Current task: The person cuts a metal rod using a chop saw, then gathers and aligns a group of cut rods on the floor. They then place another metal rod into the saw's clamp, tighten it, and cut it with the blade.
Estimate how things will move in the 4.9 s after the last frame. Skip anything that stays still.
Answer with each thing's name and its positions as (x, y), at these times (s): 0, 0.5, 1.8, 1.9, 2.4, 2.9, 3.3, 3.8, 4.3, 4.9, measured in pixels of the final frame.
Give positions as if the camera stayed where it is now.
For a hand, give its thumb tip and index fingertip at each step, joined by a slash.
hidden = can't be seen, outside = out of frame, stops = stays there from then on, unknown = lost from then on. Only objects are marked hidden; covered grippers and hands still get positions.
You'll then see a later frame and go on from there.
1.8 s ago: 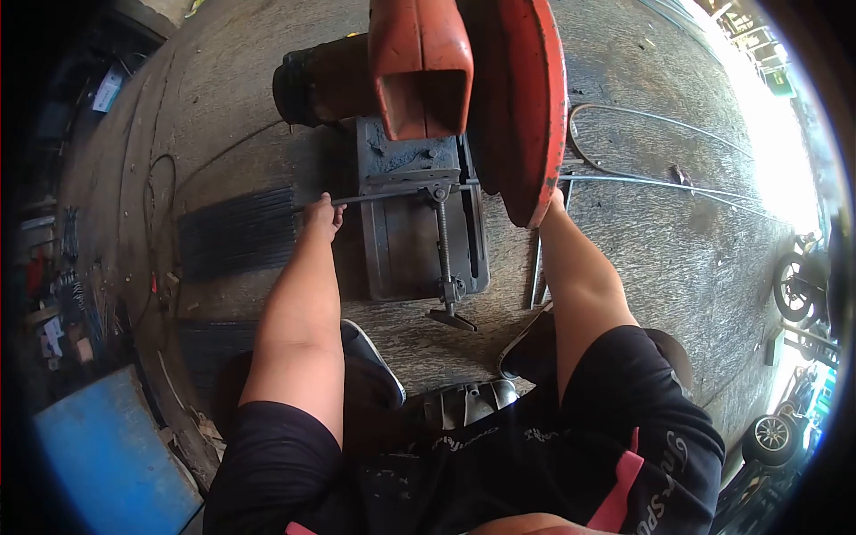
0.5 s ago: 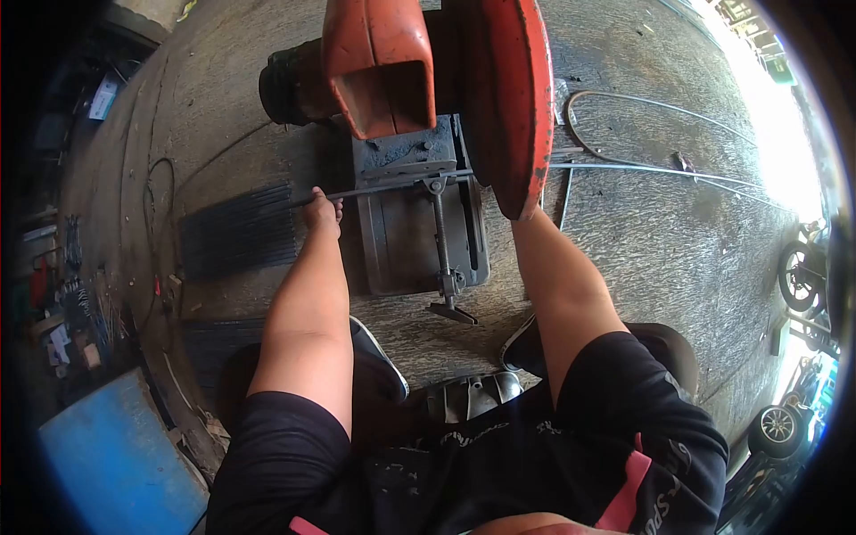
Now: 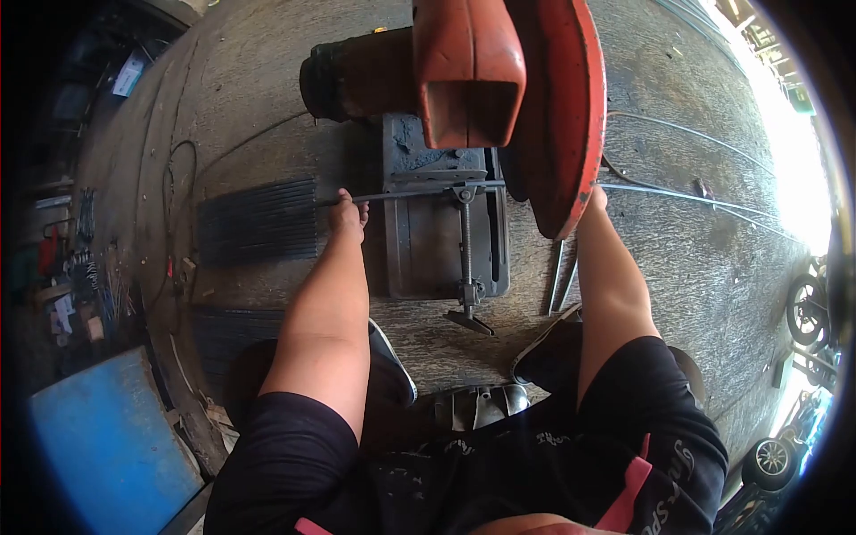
pair of long metal rods: (649, 190) (645, 188) (627, 187) (629, 187) (627, 187) (634, 188) (646, 189) (642, 187) (642, 187) (635, 187)
left hand: (341, 187)/(355, 195) (341, 188)/(355, 197) (344, 200)/(362, 204) (339, 204)/(355, 203) (345, 207)/(356, 204) (340, 207)/(343, 202) (343, 204)/(349, 200) (346, 194)/(357, 194) (348, 197)/(358, 197) (340, 193)/(354, 194)
right hand: (590, 176)/(579, 178) (541, 177)/(540, 184) (555, 173)/(545, 181) (576, 171)/(565, 176) (550, 171)/(536, 177) (572, 168)/(564, 169) (561, 174)/(550, 170) (549, 168)/(538, 165) (542, 165)/(532, 164) (547, 170)/(539, 169)

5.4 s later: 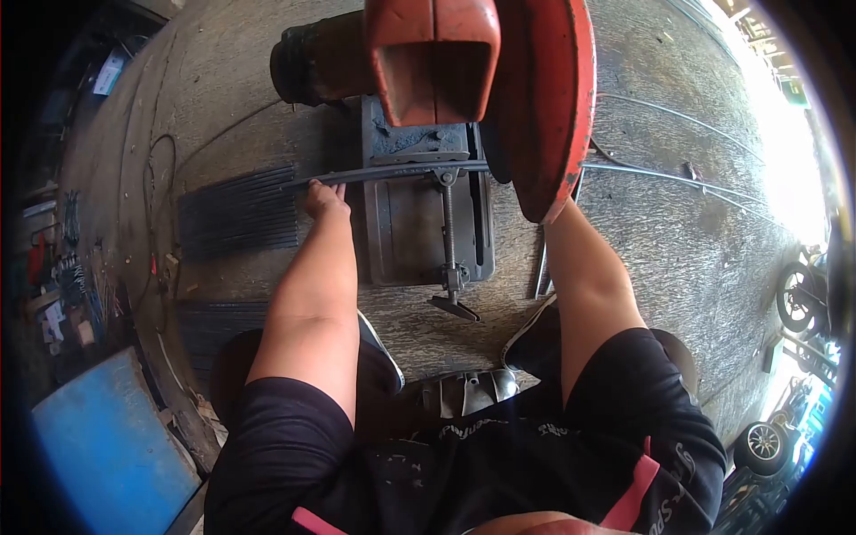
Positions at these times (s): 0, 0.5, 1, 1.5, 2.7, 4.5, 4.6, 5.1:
red chop saw head: (461, 67) (461, 67) (461, 67) (461, 67) (447, 46) (437, 190) (433, 182) (435, 181)
short metal rod: (391, 175) (389, 174) (387, 174) (387, 174) (385, 172) (338, 171) stops
left hand: (310, 180)/(323, 179) (298, 181)/(311, 179) (291, 183)/(304, 182) (286, 185)/(299, 183) (292, 180)/(302, 181) (298, 178)/(310, 192) (296, 180)/(307, 194) (290, 179)/(306, 190)
right hand: (543, 156)/(535, 158) (532, 156)/(522, 160) (524, 154)/(516, 159) (518, 155)/(509, 165) (520, 5)/outside (498, 248)/(538, 215) stops

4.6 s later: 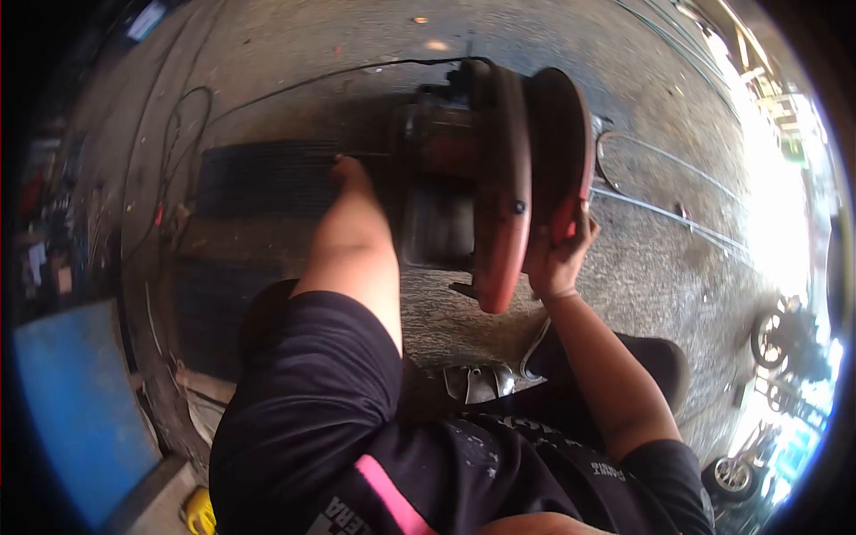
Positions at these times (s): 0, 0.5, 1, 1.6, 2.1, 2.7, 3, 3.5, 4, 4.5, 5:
short metal rod: (374, 156) (382, 154) (378, 154) (378, 155) (377, 155) (378, 155) (377, 154) (377, 155) (374, 171) (341, 193) (309, 242)
left hand: (336, 155)/(341, 172) (337, 151)/(345, 167) (330, 153)/(341, 170) (328, 153)/(340, 168) (327, 153)/(337, 164) (330, 151)/(337, 163) (327, 155)/(339, 158) (329, 159)/(339, 160) (314, 171)/(320, 179) (258, 195)/(272, 194) (248, 232)/(252, 228)
right hand: (547, 229)/(585, 203) (545, 229)/(585, 203) (546, 228)/(586, 202) (548, 228)/(586, 201) (549, 230)/(587, 203) (548, 230)/(586, 202) (547, 229)/(586, 202) (548, 230)/(586, 203) (547, 229)/(588, 202) (459, 245)/(451, 230) (362, 260)/(351, 244)

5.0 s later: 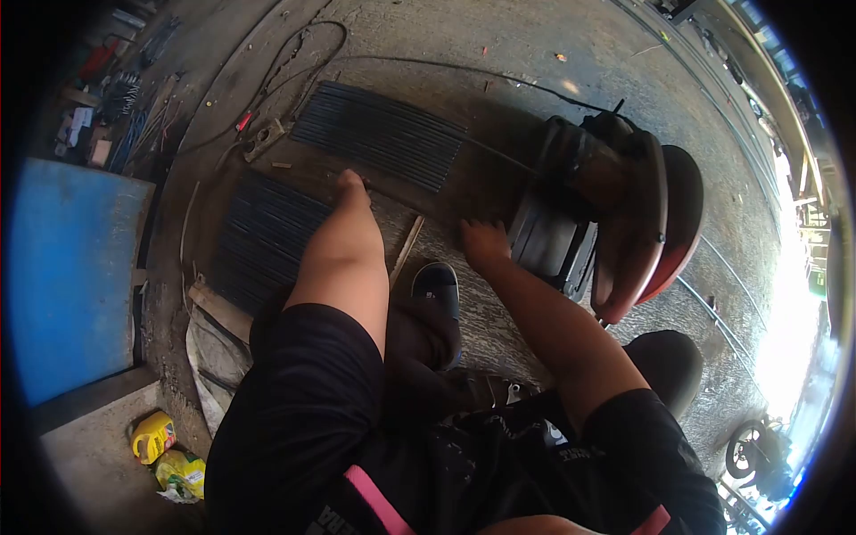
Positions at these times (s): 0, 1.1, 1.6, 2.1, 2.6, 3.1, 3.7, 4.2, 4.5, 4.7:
short metal rod: (417, 207) (432, 230) stops
left hand: (351, 173)/(356, 172) (543, 230)/(546, 237) (528, 277)/(538, 276) (527, 268)/(534, 275) (526, 270)/(534, 272) (520, 268)/(529, 275) (544, 281)/(552, 281) (529, 281)/(535, 284) (552, 296)/(559, 298) (541, 286)/(548, 287)
right hand: (472, 244)/(465, 225) (537, 322)/(530, 313) (557, 318)/(556, 310) (570, 318)/(574, 304) (556, 324)/(553, 313) (563, 325)/(560, 317) (562, 300)/(566, 304) (566, 312)/(568, 310) (553, 311)/(550, 318) (545, 319)/(550, 310)

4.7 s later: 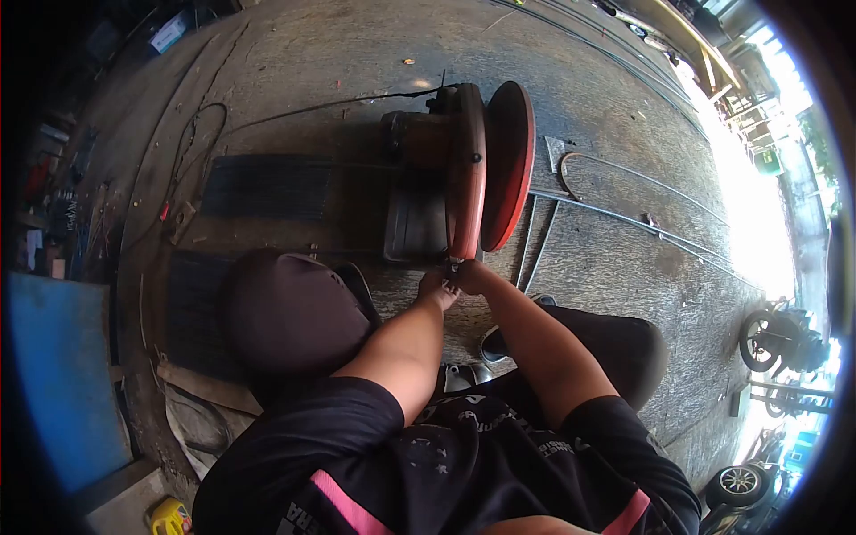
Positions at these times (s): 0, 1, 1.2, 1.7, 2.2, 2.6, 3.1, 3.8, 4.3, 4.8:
red chop saw head: (473, 158) (473, 158) (473, 158) (473, 158) (473, 158) (473, 158) (473, 158) (473, 147) (497, 77) (485, 119)
left hand: (441, 266)/(449, 265) (427, 257)/(423, 265) (434, 259)/(430, 272) (454, 283)/(435, 276) (452, 284)/(435, 268) (452, 279)/(433, 266) (419, 232)/(413, 236) (501, 187)/(491, 200) (539, 25)/(515, 41) (528, 85)/(518, 101)
right hand: (449, 293)/(453, 284) (463, 280)/(471, 277) (455, 284)/(459, 276) (451, 285)/(460, 282) (449, 283)/(455, 283) (447, 285)/(456, 286) (470, 276)/(484, 280) (506, 168)/(540, 150) (517, 49)/(516, 49) (522, 76)/(541, 76)

